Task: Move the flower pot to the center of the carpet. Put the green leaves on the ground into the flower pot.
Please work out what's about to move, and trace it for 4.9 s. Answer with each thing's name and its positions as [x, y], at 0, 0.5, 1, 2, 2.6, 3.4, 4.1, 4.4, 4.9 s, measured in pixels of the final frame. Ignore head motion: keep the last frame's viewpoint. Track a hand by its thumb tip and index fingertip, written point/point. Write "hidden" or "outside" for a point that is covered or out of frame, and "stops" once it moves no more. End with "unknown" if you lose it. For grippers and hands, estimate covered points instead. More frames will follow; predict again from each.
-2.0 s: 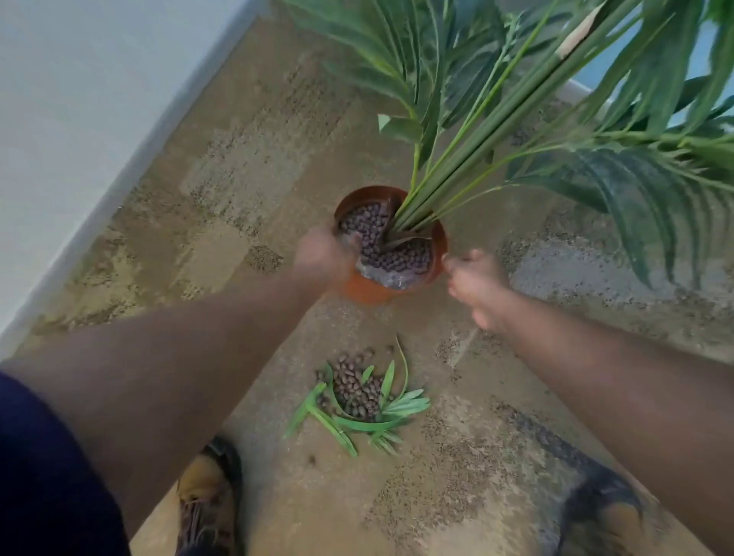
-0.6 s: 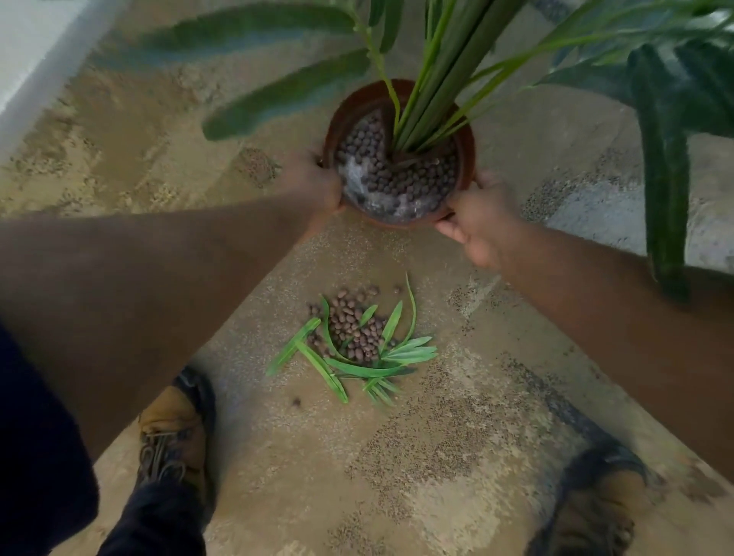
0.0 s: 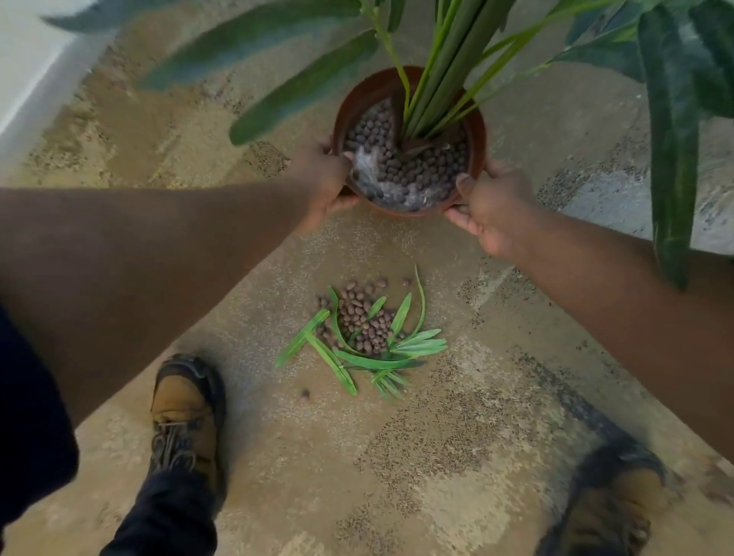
fan-shaped green leaf cluster: [420, 344] [420, 344] [420, 346] [420, 320] [431, 234] [422, 167] stops
narrow green leaf: [302, 337] [302, 337] [314, 322] [306, 341] [364, 238] [372, 156] [372, 156] [372, 156] hidden
curved green leaf: [336, 320] [336, 320] [336, 320] [336, 320] [336, 320] [336, 320] [337, 309] [353, 297] [366, 171]
long dark green leaf: [376, 362] [376, 362] [376, 362] [376, 362] [376, 362] [376, 362] [365, 340] [421, 311] [409, 185]
left hand: [351, 157]/[356, 145] [338, 200]/[333, 211] [295, 348]/[301, 321] [295, 340]/[299, 332] [369, 241]/[372, 233] [339, 246]/[339, 242] [331, 318]/[327, 324] [351, 296]/[348, 299] [353, 187]/[367, 182]
right hand: [458, 183]/[465, 157] [451, 220]/[460, 214] [425, 362]/[432, 338] [437, 316]/[431, 311] [440, 239]/[441, 232] [426, 256]/[421, 242] [402, 332]/[406, 332] [416, 310]/[422, 303] [437, 203]/[428, 189]

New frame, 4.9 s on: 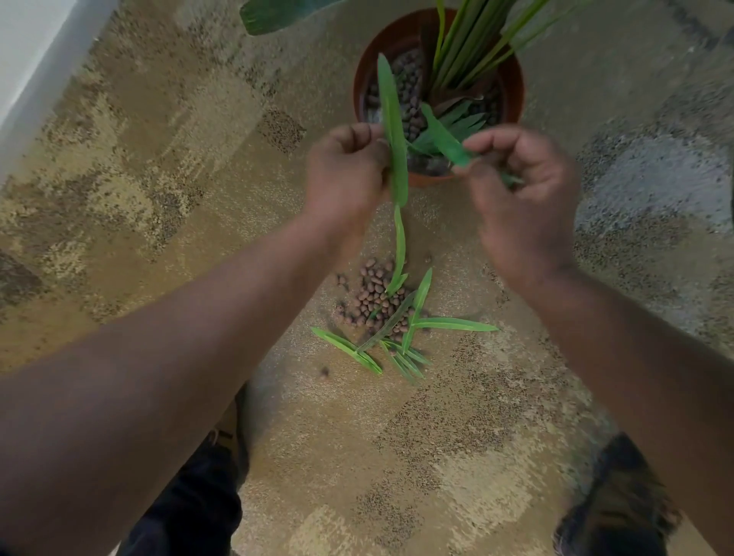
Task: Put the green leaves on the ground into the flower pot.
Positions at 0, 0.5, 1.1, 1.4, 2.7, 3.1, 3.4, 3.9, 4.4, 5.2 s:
curved green leaf: [393, 132] [398, 97] [394, 103] stops
long dark green leaf: [447, 140] [436, 135] [422, 131] [422, 131] [422, 131] [422, 131] hidden hidden hidden hidden
slender green leaf: [400, 243] [400, 243] [400, 243] [400, 243] [393, 263] [398, 155] [399, 100] [408, 135] [417, 157] [417, 157]
straight green leaf: [454, 326] [454, 326] [454, 326] [429, 331] [447, 359] [454, 178] [426, 96] hidden hidden hidden
pointed green leaf: [419, 304] [419, 304] [419, 304] [419, 304] [419, 304] [419, 304] [419, 304] [419, 304] [417, 310] [435, 287]
left hand: [377, 153]/[393, 146] [393, 127]/[395, 115] [391, 306]/[410, 272] [391, 296]/[404, 260] [381, 302]/[389, 282] [417, 193]/[405, 180] [406, 127]/[401, 117] [401, 178]/[404, 163] [381, 303]/[396, 287] [390, 247]/[401, 244]
right hand: [472, 165]/[464, 148] [448, 144]/[436, 118] [444, 340]/[425, 316] [451, 332]/[431, 307] [449, 335]/[459, 334] [447, 189]/[448, 173] [434, 104]/[432, 77] [436, 192]/[417, 164] [437, 302]/[425, 280] [446, 255]/[445, 237]

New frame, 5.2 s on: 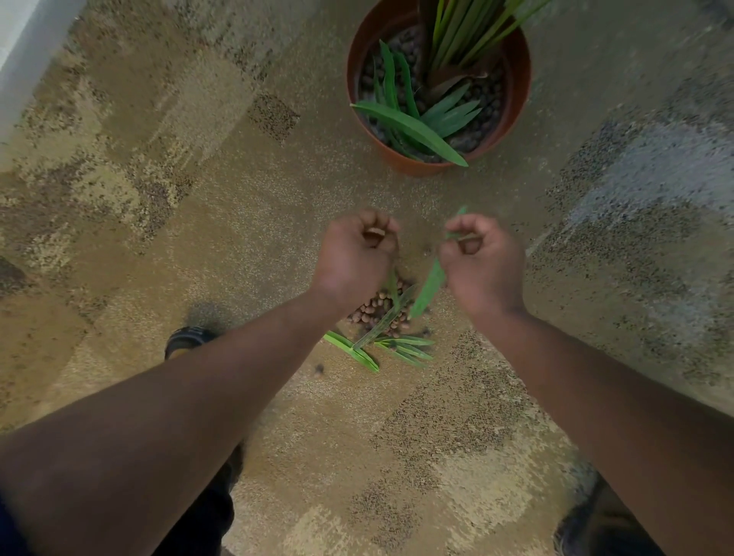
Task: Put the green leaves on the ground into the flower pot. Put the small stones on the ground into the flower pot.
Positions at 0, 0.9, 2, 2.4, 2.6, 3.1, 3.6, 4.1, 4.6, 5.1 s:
pointed green leaf: [434, 281] [453, 110] [483, 94] stops
bright green folded leaf: [352, 351] [352, 351] [354, 355] [344, 359] [338, 353] [416, 167] [396, 116] [396, 116] [396, 116] hidden
small green leaf sprig: [406, 347] [406, 347] [399, 347] [400, 359] [410, 331] [459, 130] [450, 121] stops
gray-green leaf: [384, 319] [384, 319] [384, 319] [384, 319] [384, 319] [384, 319] [384, 319] [385, 314] [385, 310] [393, 245]
left hand: [386, 239]/[398, 235] [368, 118]/[392, 112] [329, 342]/[345, 315] [316, 352]/[327, 340] [309, 348]/[319, 337] [373, 175]/[379, 164] [367, 127]/[372, 69] [369, 327]/[384, 323] [365, 331]/[390, 317] [406, 120]/[417, 122]
right hand: [445, 248]/[445, 228] [459, 144]/[449, 135] [414, 356]/[408, 326] [416, 357]/[416, 349] [423, 333]/[427, 335] [473, 143]/[472, 131] [473, 141]/[479, 85] [408, 331]/[390, 311] [408, 329]/[397, 316] [458, 146]/[449, 135]

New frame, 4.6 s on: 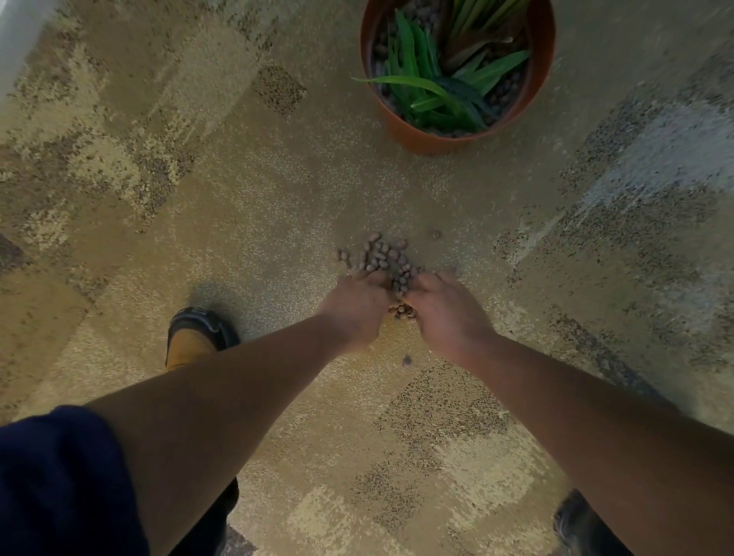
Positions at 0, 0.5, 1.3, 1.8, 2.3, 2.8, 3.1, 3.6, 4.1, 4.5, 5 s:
gray-green leaf: [393, 292] [403, 229] [424, 90] stops
handful of small brown stones: hidden hidden hidden [352, 289] [353, 258] [353, 263] [348, 264] [349, 255] [417, 65] hidden hidden
handful of small brown stones: hidden hidden hidden [425, 329] [452, 281] [441, 271] [421, 276] [425, 271] [484, 91] hidden hidden
left hand: [371, 314]/[397, 301] [425, 88]/[435, 93] [343, 366]/[340, 345] [358, 292]/[356, 285] [350, 265]/[354, 260] [348, 272]/[357, 261] [337, 273]/[349, 270] [349, 263]/[360, 256] [415, 83]/[427, 68] [376, 188]/[383, 174] [371, 300]/[374, 261]
right hand: [416, 312]/[404, 299] [478, 118]/[468, 107] [416, 348]/[430, 333] [418, 329]/[420, 333] [454, 283]/[448, 272] [436, 276]/[432, 268] [416, 279]/[413, 270] [414, 278]/[408, 270] [452, 102]/[466, 72] [437, 207]/[434, 187] [424, 314]/[432, 302]

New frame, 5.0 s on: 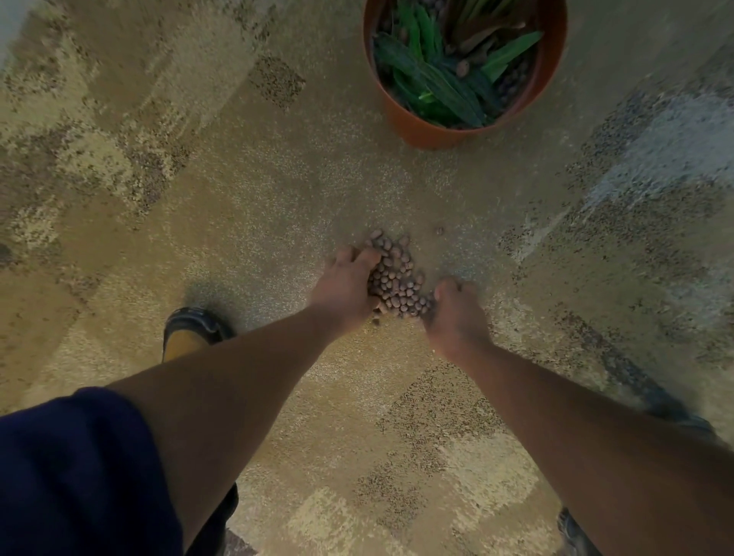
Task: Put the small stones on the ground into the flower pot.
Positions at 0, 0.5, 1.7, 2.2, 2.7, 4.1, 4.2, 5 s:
handful of small brown stones: [396, 292] [393, 288] [447, 70] hidden hidden hidden hidden hidden
handful of small brown stones: hidden hidden [391, 253] [391, 253] [397, 261] [431, 121] [443, 69] [425, 75]
left hand: [373, 299]/[376, 258] [375, 287]/[381, 269] [425, 68]/[425, 62] [378, 182]/[386, 163] [381, 274]/[391, 246] [419, 119]/[416, 110] [428, 71]/[421, 63] [371, 280]/[371, 243]
right hand: [427, 313]/[435, 300] [401, 300]/[400, 292] [472, 87]/[473, 71] [450, 183]/[439, 167] [399, 287]/[406, 252] [447, 134]/[457, 112] [459, 91]/[470, 69] [416, 256]/[412, 250]

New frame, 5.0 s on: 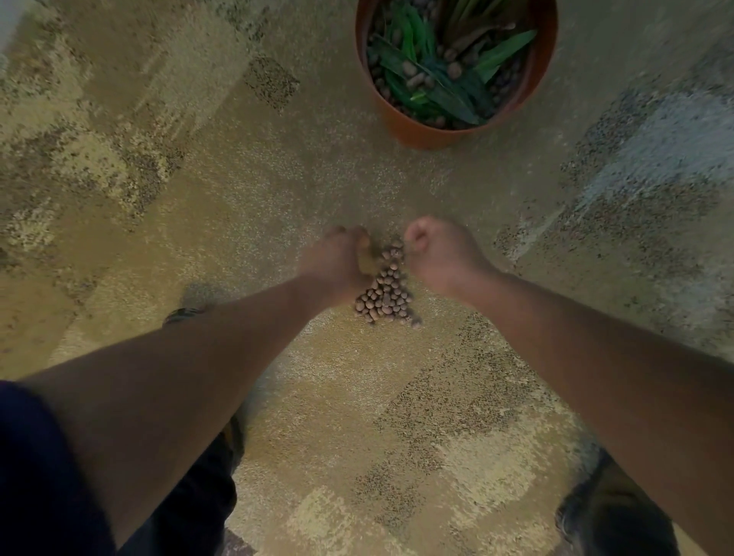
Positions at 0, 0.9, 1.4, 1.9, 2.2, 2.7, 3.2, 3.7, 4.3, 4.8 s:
handful of small brown stones: [387, 300] [387, 300] [386, 297] [385, 295] [388, 274] [433, 79] hidden hidden hidden hidden
handful of small brown stones: hidden hidden hidden hidden hidden [390, 259] [390, 259] [392, 268] [385, 269] [429, 99]
left hand: [367, 280]/[366, 243] [295, 292]/[313, 293] [375, 298]/[380, 274] [366, 294]/[379, 292] [367, 269]/[376, 267] [399, 79]/[409, 56] [386, 153]/[397, 113] [382, 271]/[391, 257] [386, 274]/[388, 264] [423, 106]/[426, 83]
right hand: [411, 256]/[407, 250] [400, 318]/[406, 314] [386, 304]/[389, 291] [397, 302]/[393, 289] [405, 289]/[402, 276] [449, 98]/[452, 73] [448, 148]/[445, 130] [395, 271]/[392, 255] [392, 274]/[393, 264] [453, 112]/[457, 93]

